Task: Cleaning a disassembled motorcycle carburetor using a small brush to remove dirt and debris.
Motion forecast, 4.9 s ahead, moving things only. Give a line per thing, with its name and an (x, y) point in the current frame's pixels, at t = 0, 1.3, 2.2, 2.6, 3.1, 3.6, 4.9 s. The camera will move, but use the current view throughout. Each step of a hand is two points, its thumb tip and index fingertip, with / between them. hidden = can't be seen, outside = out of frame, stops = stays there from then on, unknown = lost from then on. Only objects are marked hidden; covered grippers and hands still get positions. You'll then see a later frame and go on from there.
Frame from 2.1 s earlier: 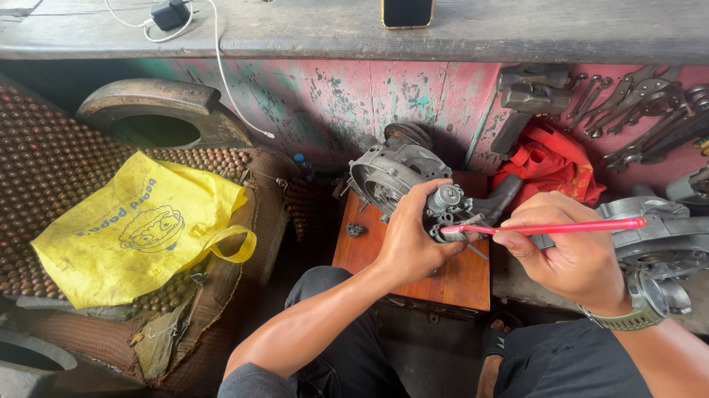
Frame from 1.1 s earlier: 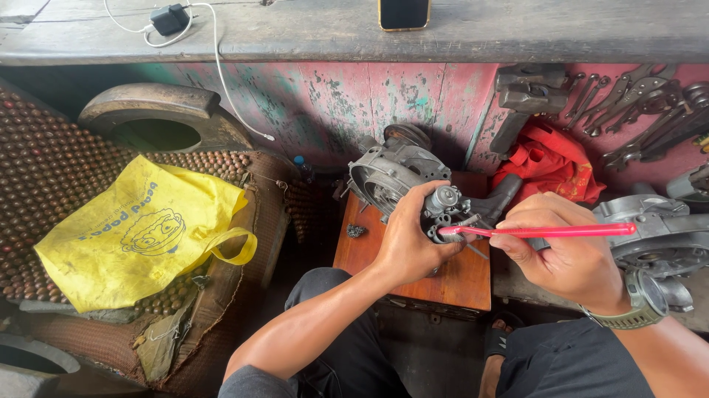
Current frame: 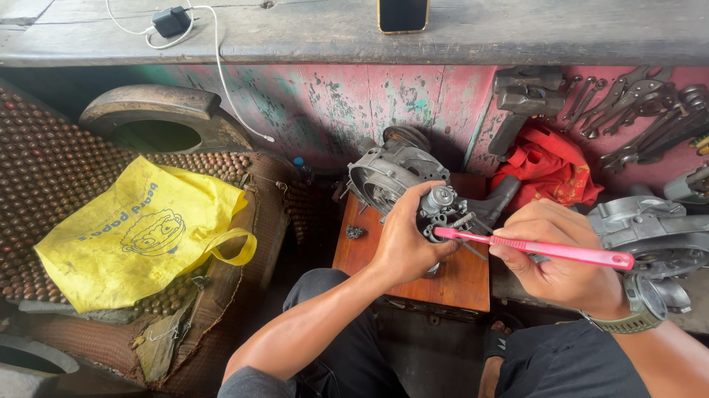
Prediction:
grey metal carburetor: (443, 213) (451, 199) (441, 219) (438, 222) (443, 227) (446, 230) (448, 229)
pink toothbrush: (534, 248) (528, 221) (524, 246) (527, 255) (537, 256) stops
left hand: (457, 241)/(442, 185) (467, 225)/(454, 171) (463, 250)/(446, 189) (460, 252)/(441, 188) (469, 262)/(448, 195) (470, 264)/(453, 199) (471, 259)/(456, 197)
right hand: (497, 246)/(497, 240) (497, 225)/(496, 206) (487, 249)/(487, 238) (490, 256)/(489, 245) (497, 259)/(497, 247) (498, 260)/(503, 251) (495, 255)/(496, 246)

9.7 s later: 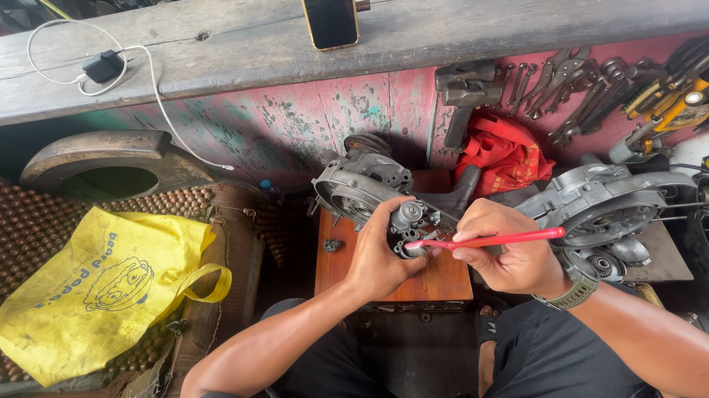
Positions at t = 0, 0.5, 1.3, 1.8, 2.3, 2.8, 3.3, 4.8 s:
right hand: (456, 250)/(455, 238) (454, 243)/(452, 230) (454, 241)/(451, 230) (456, 241)/(451, 236) (455, 240)/(448, 230) (454, 246)/(448, 237) (450, 247)/(448, 235) (446, 244)/(441, 233)

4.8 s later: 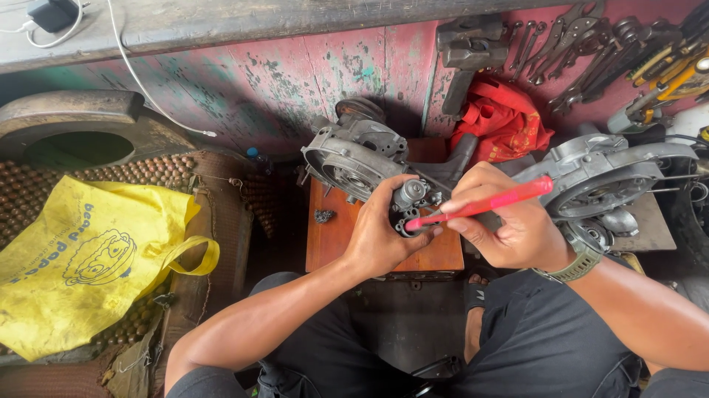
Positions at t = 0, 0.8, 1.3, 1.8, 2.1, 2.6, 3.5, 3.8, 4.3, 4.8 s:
right hand: (448, 218)/(443, 207) (454, 212)/(445, 200) (450, 216)/(448, 203) (453, 216)/(448, 208) (461, 206)/(451, 200) (453, 204)/(456, 203) (452, 208)/(459, 211) (455, 206)/(458, 210) stops

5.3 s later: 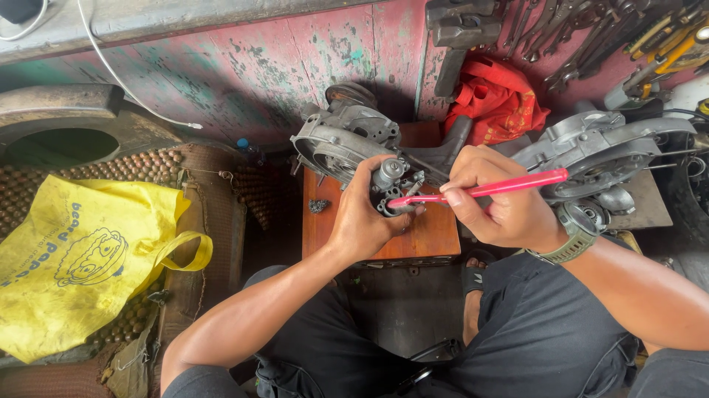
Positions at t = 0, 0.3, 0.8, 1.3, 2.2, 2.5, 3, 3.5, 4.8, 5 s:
pink toothbrush: (477, 191) (481, 196) (480, 193) (482, 190) (480, 202) (481, 205) (481, 205) (481, 209) (480, 202) (480, 202)
left hand: (426, 216)/(393, 160) (420, 214)/(390, 157) (416, 210)/(386, 161) stops
right hand: (447, 189)/(450, 196) (448, 191)/(444, 193) (455, 195)/(448, 190) (456, 191)/(454, 190) (452, 200)/(453, 200) (451, 202)/(451, 200) (450, 202)/(453, 202) (451, 205)/(452, 205) (446, 201)/(468, 210) (449, 200)/(462, 204)

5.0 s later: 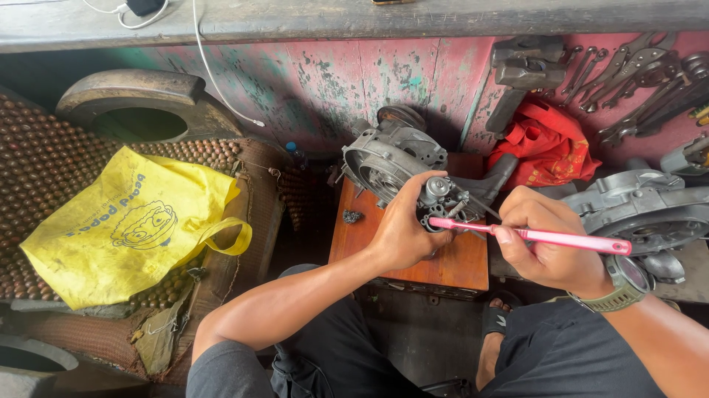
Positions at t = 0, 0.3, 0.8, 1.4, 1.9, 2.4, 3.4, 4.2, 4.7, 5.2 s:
right hand: (499, 227)/(511, 234) (499, 227)/(512, 239) (501, 224)/(513, 237) (500, 221)/(498, 219) (498, 227)/(497, 221) (499, 226)/(495, 219) (500, 224)/(496, 221) (498, 226)/(493, 220) (495, 231)/(498, 231) (495, 231)/(494, 227)

